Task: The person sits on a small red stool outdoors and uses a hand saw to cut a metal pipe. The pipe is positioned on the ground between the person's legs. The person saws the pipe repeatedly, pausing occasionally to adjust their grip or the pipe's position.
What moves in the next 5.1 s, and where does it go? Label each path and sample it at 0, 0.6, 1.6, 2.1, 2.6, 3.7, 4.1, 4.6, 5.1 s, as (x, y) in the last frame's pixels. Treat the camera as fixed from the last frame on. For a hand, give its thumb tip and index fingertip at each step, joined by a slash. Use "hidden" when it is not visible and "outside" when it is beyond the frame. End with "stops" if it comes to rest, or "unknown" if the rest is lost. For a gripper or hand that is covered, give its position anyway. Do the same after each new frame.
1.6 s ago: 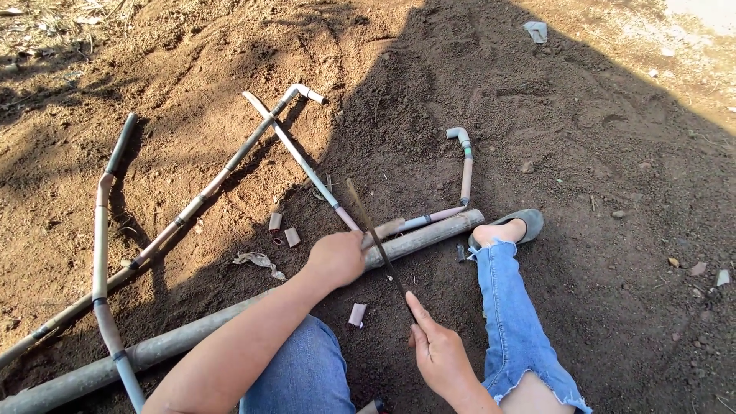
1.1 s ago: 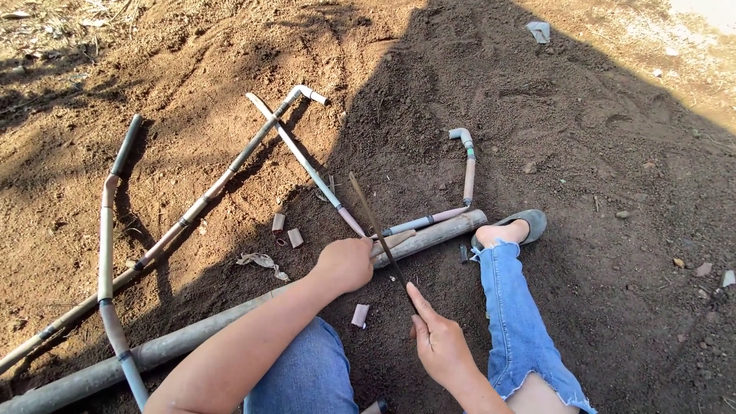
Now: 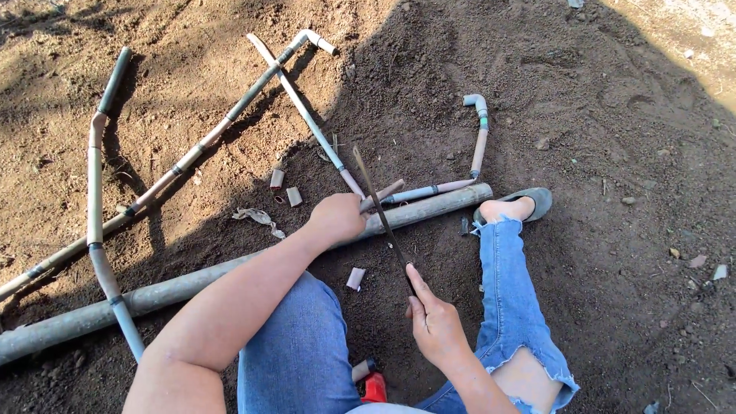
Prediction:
short flattened gray-brown pipe piece: (376, 198) (400, 233) (395, 203) (393, 196) (392, 196) (393, 202) stops
left hand: (367, 214)/(357, 212) (387, 249)/(375, 240) (394, 235)/(372, 225) (382, 216)/(374, 204) (367, 215)/(362, 209) (366, 219)/(362, 218) (370, 225)/(362, 224) (371, 220)/(365, 216) (367, 219)/(362, 218)

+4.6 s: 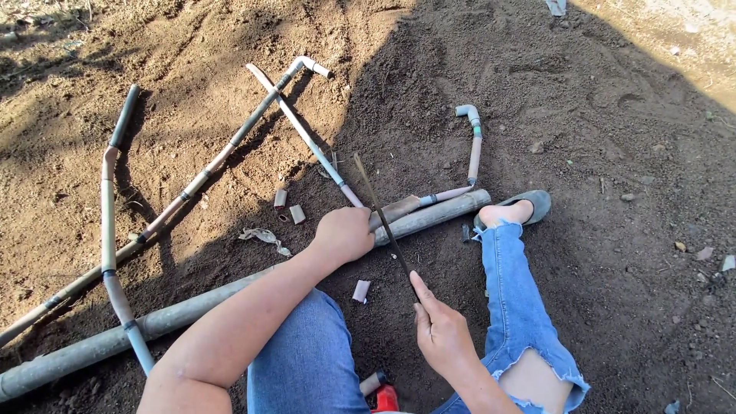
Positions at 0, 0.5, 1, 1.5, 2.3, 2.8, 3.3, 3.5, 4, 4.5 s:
hacksaw blade with black handle: (386, 229) (384, 226) (387, 226) (384, 224) (385, 229) (387, 225) (384, 228) (377, 245) (380, 234) (376, 229)
short flattened gray-brown pipe piece: (390, 213) (390, 215) (393, 216) (393, 220) (394, 228) (395, 224) (392, 226) (369, 211) (378, 208) (376, 201)
left hand: (368, 231)/(362, 228) (365, 231)/(360, 230) (365, 235)/(362, 233) (368, 232)/(364, 230) (366, 240)/(363, 241) (368, 243)/(365, 240) (367, 238)/(364, 235) (352, 229)/(348, 230) (359, 235)/(356, 234) (356, 230)/(352, 227)
right hand: (416, 310)/(414, 274) (410, 302)/(407, 267) (413, 303)/(410, 267) (410, 298)/(407, 263) (413, 304)/(406, 267) (408, 304)/(405, 267) (410, 301)/(406, 265) (406, 313)/(399, 276) (410, 311)/(405, 274) (410, 311)/(405, 275)

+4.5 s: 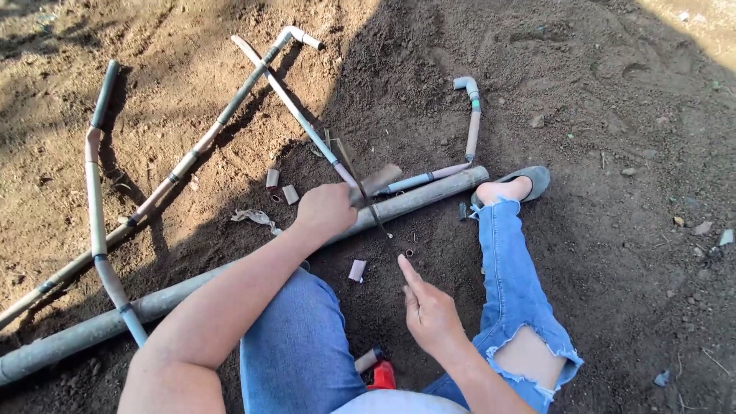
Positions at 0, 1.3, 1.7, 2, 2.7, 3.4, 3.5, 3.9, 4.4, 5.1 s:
short flattened gray-brown pipe piece: (373, 184) (366, 191) (380, 208) (371, 196) (374, 197) (373, 203) (374, 203) (375, 204) (382, 208) (362, 195)

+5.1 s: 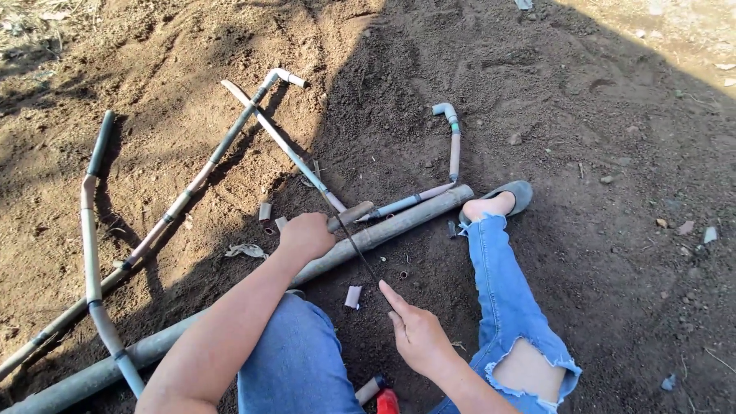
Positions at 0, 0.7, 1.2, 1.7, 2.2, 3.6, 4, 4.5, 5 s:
hacksaw blade with black handle: (353, 245) (355, 245) (350, 256) (349, 251) (357, 245) (377, 243) (373, 254) (413, 246) (402, 248)
short flattened gray-brown pipe piece: (347, 217) (352, 235) (333, 220) (334, 230) (354, 236) (359, 206) (359, 217) (354, 213) (353, 219)
left hand: (326, 234)/(323, 235) (338, 253)/(324, 248) (330, 237)/(306, 245) (326, 243)/(302, 248) (337, 252)/(323, 245) (352, 226)/(341, 227) (349, 235)/(339, 232) (351, 222)/(338, 215) (340, 233)/(342, 224)
right hand: (392, 315)/(382, 278) (384, 312)/(374, 276) (376, 334)/(367, 287) (374, 338)/(366, 289) (390, 319)/(379, 283) (414, 316)/(409, 280) (415, 328)/(407, 296) (435, 333)/(445, 291) (430, 335)/(437, 296)

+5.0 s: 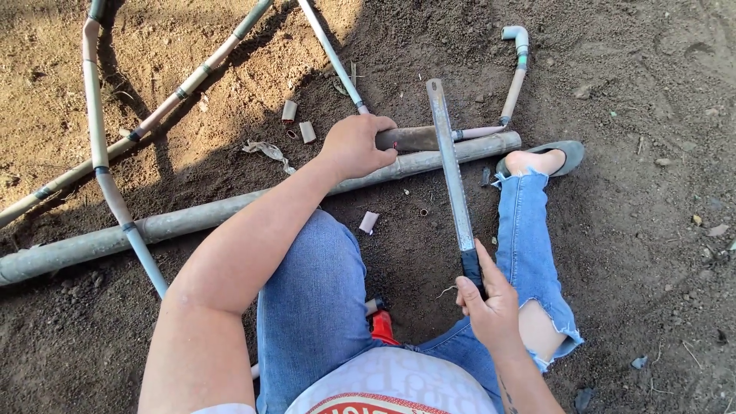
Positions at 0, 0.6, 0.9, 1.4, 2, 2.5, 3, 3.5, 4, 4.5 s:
hacksaw blade with black handle: (453, 184) (441, 185) (427, 189) (417, 189) (406, 172) (409, 167) (408, 165) (405, 169) (402, 173) (400, 178)
short flattened gray-brown pipe piece: (408, 139) (407, 140) (410, 130) (400, 125) (405, 147) (406, 151) (409, 155) (399, 150) (398, 140) (398, 149)
left hand: (391, 152)/(393, 142) (399, 151)/(384, 144) (395, 146)/(383, 140) (375, 143)/(375, 140) (383, 159)/(376, 156) (379, 162)/(379, 160) (378, 166)/(378, 165) (373, 164)/(374, 162) (382, 158)/(373, 158) (383, 172)/(371, 161)
right hand: (461, 278)/(476, 242) (459, 278)/(467, 243) (450, 276)/(456, 241) (445, 278)/(447, 240) (429, 261)/(429, 218) (427, 255)/(429, 209) (422, 253)/(425, 209) (416, 252)/(421, 208) (405, 259)/(420, 210) (398, 266)/(417, 213)

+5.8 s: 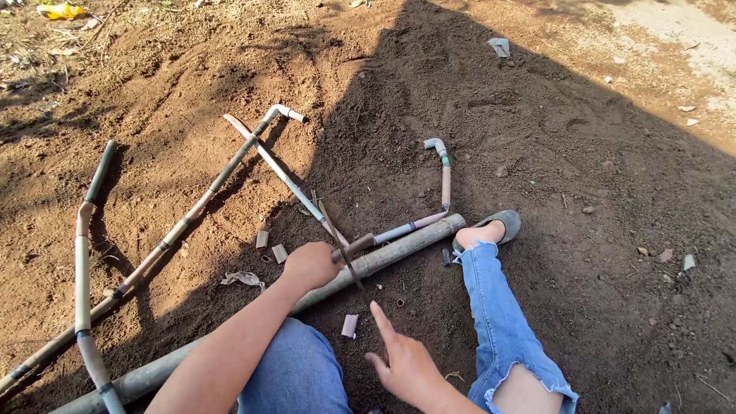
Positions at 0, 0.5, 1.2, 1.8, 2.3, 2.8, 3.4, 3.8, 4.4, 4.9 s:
hacksaw blade with black handle: (350, 267) (352, 268) (357, 258) (348, 265) (344, 268) (348, 269) (359, 252) (355, 265) (360, 270) (362, 277)
short flattened gray-brown pipe piece: (351, 247) (353, 256) (362, 263) (342, 244) (343, 248) (346, 247) (369, 261) (365, 273) (359, 254) (351, 251)
left hand: (340, 265)/(334, 270) (343, 273)/(330, 276) (350, 276)/(341, 279) (339, 262)/(328, 268) (328, 262)/(322, 267) (336, 262)/(327, 270) (353, 279)/(343, 277) (345, 280)/(335, 279) (347, 267)/(338, 267) (339, 269)/(333, 270)
right hand: (367, 355)/(376, 299) (366, 359)/(376, 301) (362, 342)/(374, 286) (361, 351)/(370, 296) (360, 358)/(369, 301) (361, 354)/(370, 297) (362, 336)/(376, 280) (367, 349)/(379, 291) (370, 344)/(377, 289) (376, 346)/(384, 298)

